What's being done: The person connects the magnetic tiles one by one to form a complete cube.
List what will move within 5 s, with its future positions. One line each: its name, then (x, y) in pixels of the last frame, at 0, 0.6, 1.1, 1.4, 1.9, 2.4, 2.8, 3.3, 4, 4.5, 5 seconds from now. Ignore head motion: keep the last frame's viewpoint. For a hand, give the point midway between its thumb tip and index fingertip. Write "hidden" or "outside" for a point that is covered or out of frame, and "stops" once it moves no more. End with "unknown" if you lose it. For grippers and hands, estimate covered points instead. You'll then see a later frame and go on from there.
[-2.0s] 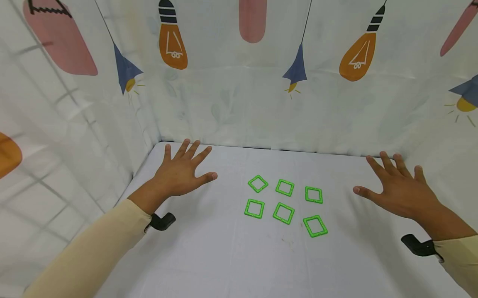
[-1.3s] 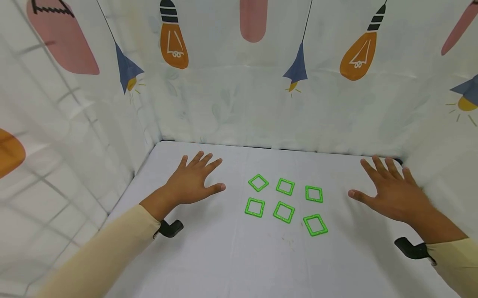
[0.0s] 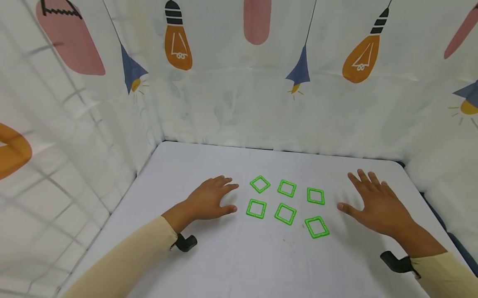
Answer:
green square magnetic tile: (256, 209) (256, 209) (256, 209) (256, 209) (256, 209) (256, 209) (258, 212) (259, 217) (261, 223) (263, 225) (264, 226)
left hand: (229, 199) (234, 206) (238, 207) (241, 208) (242, 209) (242, 209) (243, 212) (244, 218) (247, 224) stops
right hand: (340, 191) (335, 194) (329, 197) (326, 198) (321, 200) (318, 201) (314, 203) (308, 206) (299, 210) (289, 215) (285, 217)

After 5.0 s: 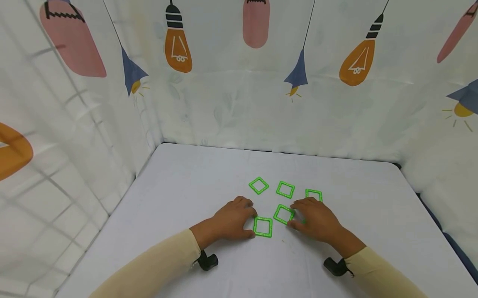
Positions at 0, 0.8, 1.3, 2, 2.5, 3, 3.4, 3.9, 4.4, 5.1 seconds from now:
green square magnetic tile: (284, 214) (284, 214) (284, 214) (280, 213) (276, 211) (271, 212) (268, 213) stops
right hand: (284, 218) (283, 219) (285, 216) (282, 214) (277, 213) (272, 214) (269, 216) stops

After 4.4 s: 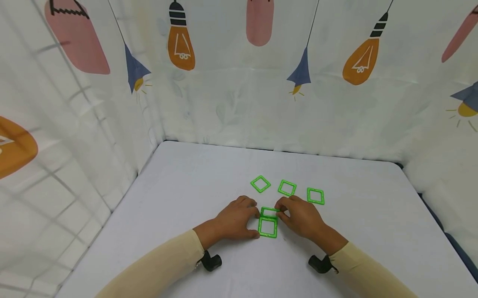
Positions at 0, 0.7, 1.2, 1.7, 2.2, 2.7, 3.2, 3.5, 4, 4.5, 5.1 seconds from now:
right hand: (271, 216) (269, 216) (266, 215) (263, 215) (263, 216) (263, 216) (265, 215) (277, 214) (290, 214) (301, 215) (312, 219)

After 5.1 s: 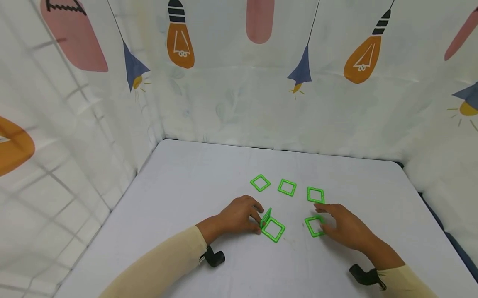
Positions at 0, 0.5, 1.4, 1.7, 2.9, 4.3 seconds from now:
green square magnetic tile: (316, 225) (317, 226) (320, 224) (321, 224) (308, 212) (291, 213)
right hand: (312, 218) (316, 222) (318, 225) (319, 223) (308, 214) (290, 216)

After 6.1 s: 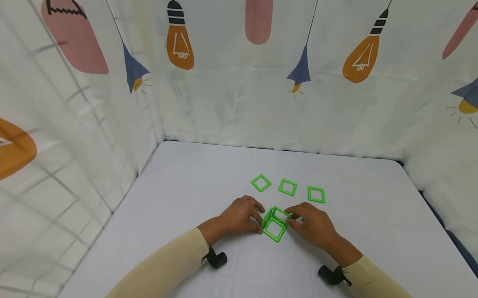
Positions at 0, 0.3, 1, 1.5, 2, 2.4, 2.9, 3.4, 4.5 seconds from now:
green square magnetic tile: (267, 218) (268, 218) (268, 217) (267, 218) (266, 220) (265, 222) (264, 227) (266, 232) hidden
green square magnetic tile: (281, 216) (281, 216) (281, 216) (280, 217) (278, 216) (275, 215) (271, 215) (267, 218) hidden

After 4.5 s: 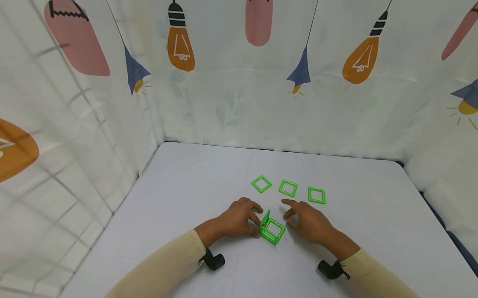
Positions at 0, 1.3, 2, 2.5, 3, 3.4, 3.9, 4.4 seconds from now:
right hand: (278, 214) (308, 197) (314, 193) (315, 193) (316, 194) stops

